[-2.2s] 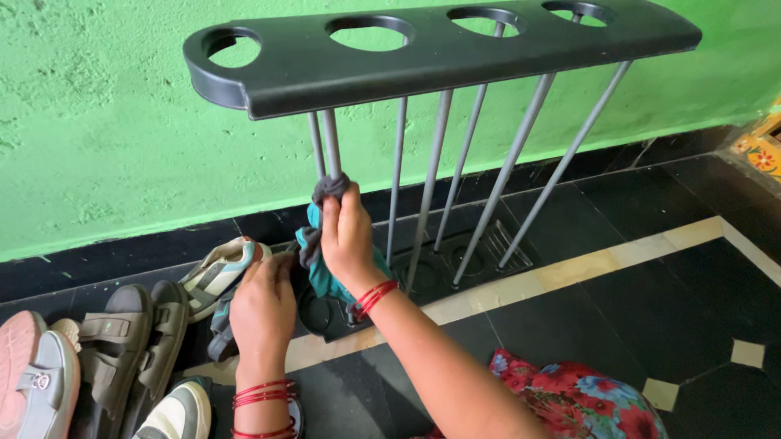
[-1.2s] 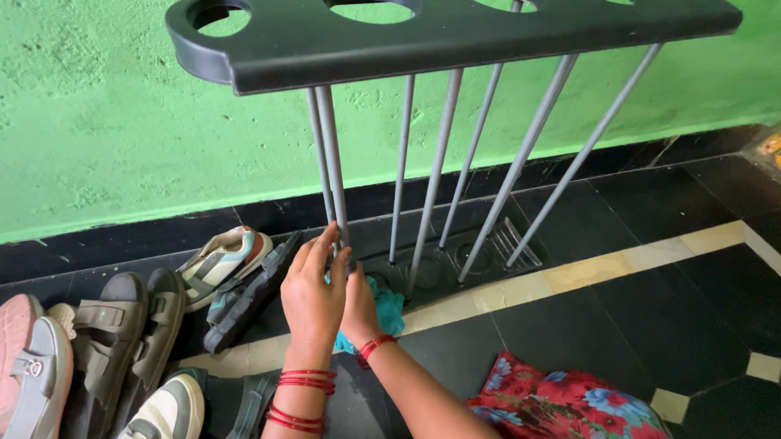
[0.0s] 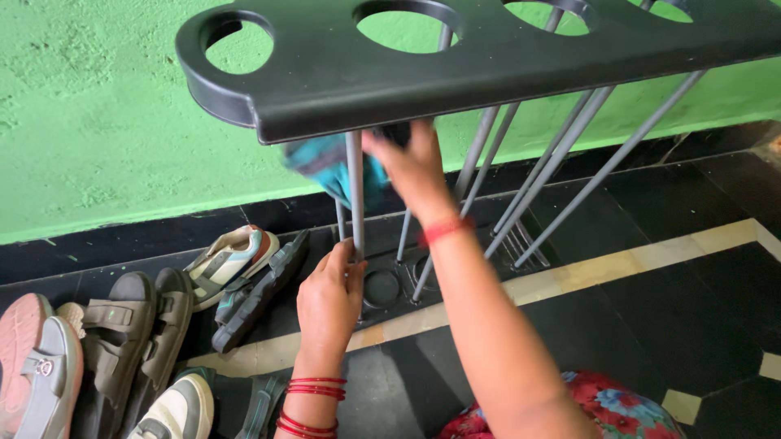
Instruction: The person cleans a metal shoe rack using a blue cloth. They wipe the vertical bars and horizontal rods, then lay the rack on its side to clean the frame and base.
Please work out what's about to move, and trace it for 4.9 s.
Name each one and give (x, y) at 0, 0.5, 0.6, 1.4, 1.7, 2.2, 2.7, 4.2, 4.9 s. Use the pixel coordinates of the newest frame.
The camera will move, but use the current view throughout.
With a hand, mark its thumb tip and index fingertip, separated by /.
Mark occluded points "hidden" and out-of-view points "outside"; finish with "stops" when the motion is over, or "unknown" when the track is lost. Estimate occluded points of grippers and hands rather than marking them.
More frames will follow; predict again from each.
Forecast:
blue and grey cloth: (336, 165) (329, 216) (334, 221) (369, 255) (374, 265) (421, 302) (450, 182) (436, 221) (448, 229)
right hand: (372, 148)/(380, 130) (327, 116)/(328, 123) (321, 134)/(321, 134) (344, 281)/(343, 264) (370, 292)/(371, 274) (463, 287)/(457, 285) (512, 57)/(500, 44) (514, 59)/(516, 50) (486, 107)/(494, 105)

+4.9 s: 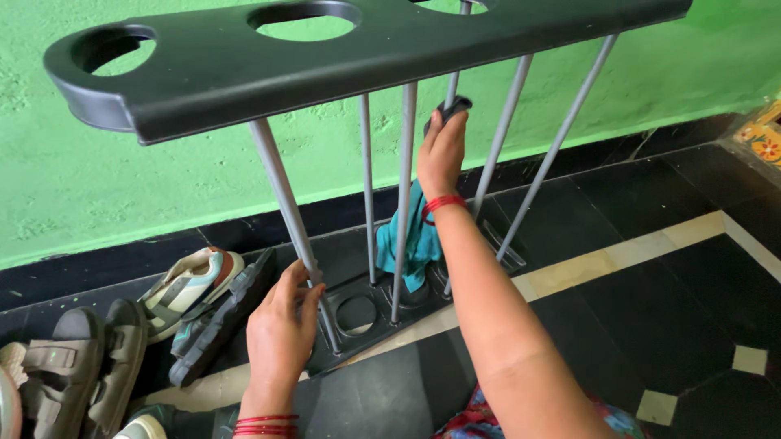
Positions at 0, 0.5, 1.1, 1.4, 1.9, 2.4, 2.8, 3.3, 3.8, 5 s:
black shoe rack with grey metal rods: (406, 165) (406, 162) (407, 164) (405, 165) (393, 176) (385, 173) (380, 171) (377, 168) (387, 168) (361, 183)
blue and grey cloth: (409, 238) (399, 251) (393, 269) (388, 285) (512, 189) (474, 113) (465, 120) (444, 215) (507, 190) (495, 213)
left hand: (319, 288)/(304, 263) (318, 288)/(303, 263) (318, 289)/(304, 263) (319, 288)/(305, 266) (317, 289)/(300, 269) (315, 294)/(299, 269) (313, 291)/(295, 265) (313, 291)/(294, 264) (316, 289)/(299, 263) (288, 287)/(269, 257)
right hand: (435, 112)/(444, 109) (425, 179)/(432, 177) (394, 265)/(423, 256) (398, 295)/(398, 273) (540, 191)/(545, 161) (521, 23)/(537, 8) (504, 90)/(514, 67) (465, 197)/(476, 183) (573, 164)/(595, 133) (533, 166)/(561, 137)

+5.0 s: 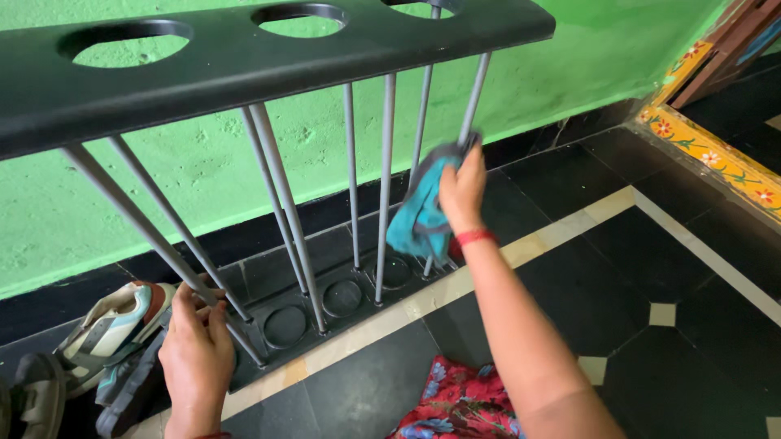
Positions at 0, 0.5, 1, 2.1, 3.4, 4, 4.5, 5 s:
black shoe rack with grey metal rods: (283, 195) (279, 190) (292, 195) (293, 191) (304, 176) (312, 178) (326, 183) (333, 180)
blue and grey cloth: (423, 210) (414, 262) (402, 175) (374, 266) (373, 335) (329, 383) (316, 391) (295, 407)
left hand: (216, 309)/(192, 281) (216, 307)/(192, 280) (220, 310)/(199, 283) (222, 306)/(200, 283) (231, 300)/(224, 297) (239, 307)/(232, 300) (242, 307)/(237, 301) (247, 309)/(241, 304)
right hand: (452, 163)/(472, 133) (440, 245)/(448, 224) (399, 98)/(398, 74) (380, 234)/(384, 217) (329, 349)/(320, 331) (325, 359)/(316, 336) (263, 397)/(247, 377) (284, 380)/(286, 354)

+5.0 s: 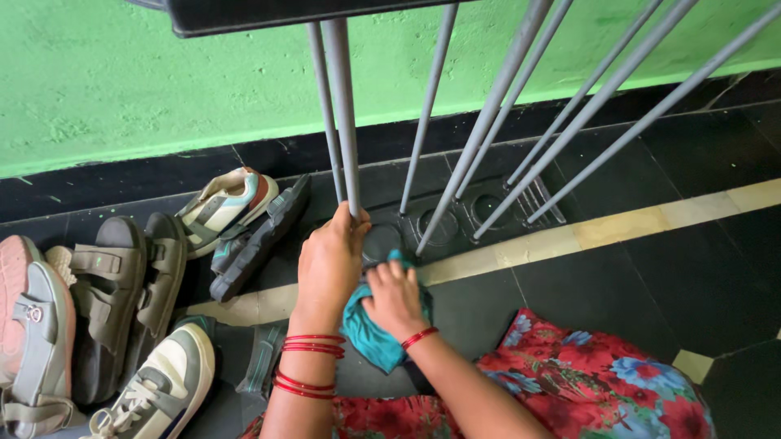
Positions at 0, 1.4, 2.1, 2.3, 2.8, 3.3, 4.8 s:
black shoe rack with grey metal rods: (492, 104) (464, 121) (488, 100) (482, 107) stops
blue and grey cloth: (372, 327) (516, 103) (442, 180) (430, 208) (417, 237) (412, 260) (355, 297)
left hand: (365, 225)/(360, 219) (370, 226)/(363, 217) (367, 224)/(362, 216) (366, 223)/(360, 215) (366, 218)/(354, 205) (348, 206)/(339, 197) (352, 215)/(336, 186)
right hand: (366, 300)/(371, 276) (556, 30)/outside (472, 130)/(481, 105) (452, 165)/(460, 144) (437, 210)/(452, 184) (436, 246)/(446, 217) (341, 222)/(345, 209)

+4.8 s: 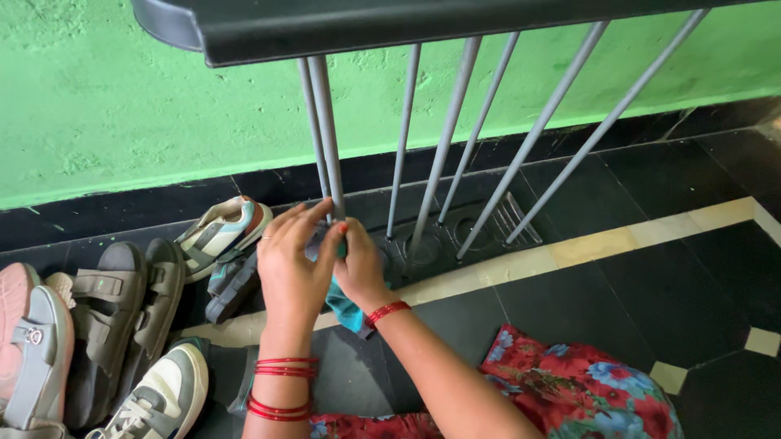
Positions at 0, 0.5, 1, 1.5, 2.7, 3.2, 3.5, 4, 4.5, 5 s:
black shoe rack with grey metal rods: (448, 134) (447, 134) (436, 129) (426, 129) (411, 140) (410, 135) stops
blue and grey cloth: (344, 305) (343, 310) (425, 306) (556, 101) (450, 259) (593, 137) (584, 111) (515, 209) (486, 250) (516, 169)
left hand: (339, 225)/(325, 201) (341, 229)/(332, 210) (344, 233)/(324, 205) (336, 234)/(321, 205) (330, 236)/(314, 210) stops
right hand: (330, 237)/(334, 225) (350, 292)/(345, 266) (481, 258)/(476, 241) (594, 42)/outside (466, 251)/(461, 227) (669, 91)/(708, 37) (641, 43)/outside (537, 180)/(564, 152) (495, 237)/(506, 220) (557, 150)/(564, 118)

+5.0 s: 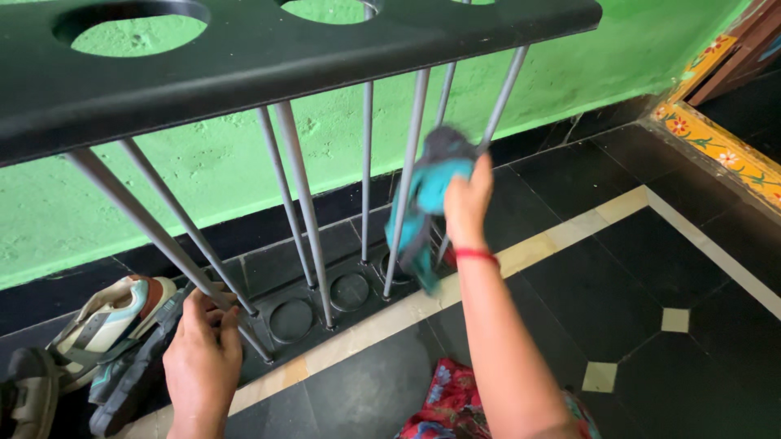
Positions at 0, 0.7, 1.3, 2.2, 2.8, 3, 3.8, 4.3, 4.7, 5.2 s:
black shoe rack with grey metal rods: (303, 189) (305, 182) (301, 176) (305, 181) (307, 181) (305, 180) (312, 179) (317, 177) stops
blue and grey cloth: (427, 201) (406, 131) (396, 201) (360, 117) (367, 180) (366, 213) (384, 213) (279, 162) (269, 202) (296, 274)
left hand: (231, 312)/(210, 290) (232, 311)/(211, 283) (233, 309)/(208, 282) (235, 309)/(215, 282) stops
right hand: (461, 177)/(461, 146) (445, 63)/(460, 28) (417, 172)/(432, 147) (396, 20)/(387, 12) (372, 125)/(360, 123) (370, 174)/(363, 171) (381, 174)/(379, 181) (281, 58)/(282, 56) (276, 151)/(264, 138) (353, 279)/(340, 277)

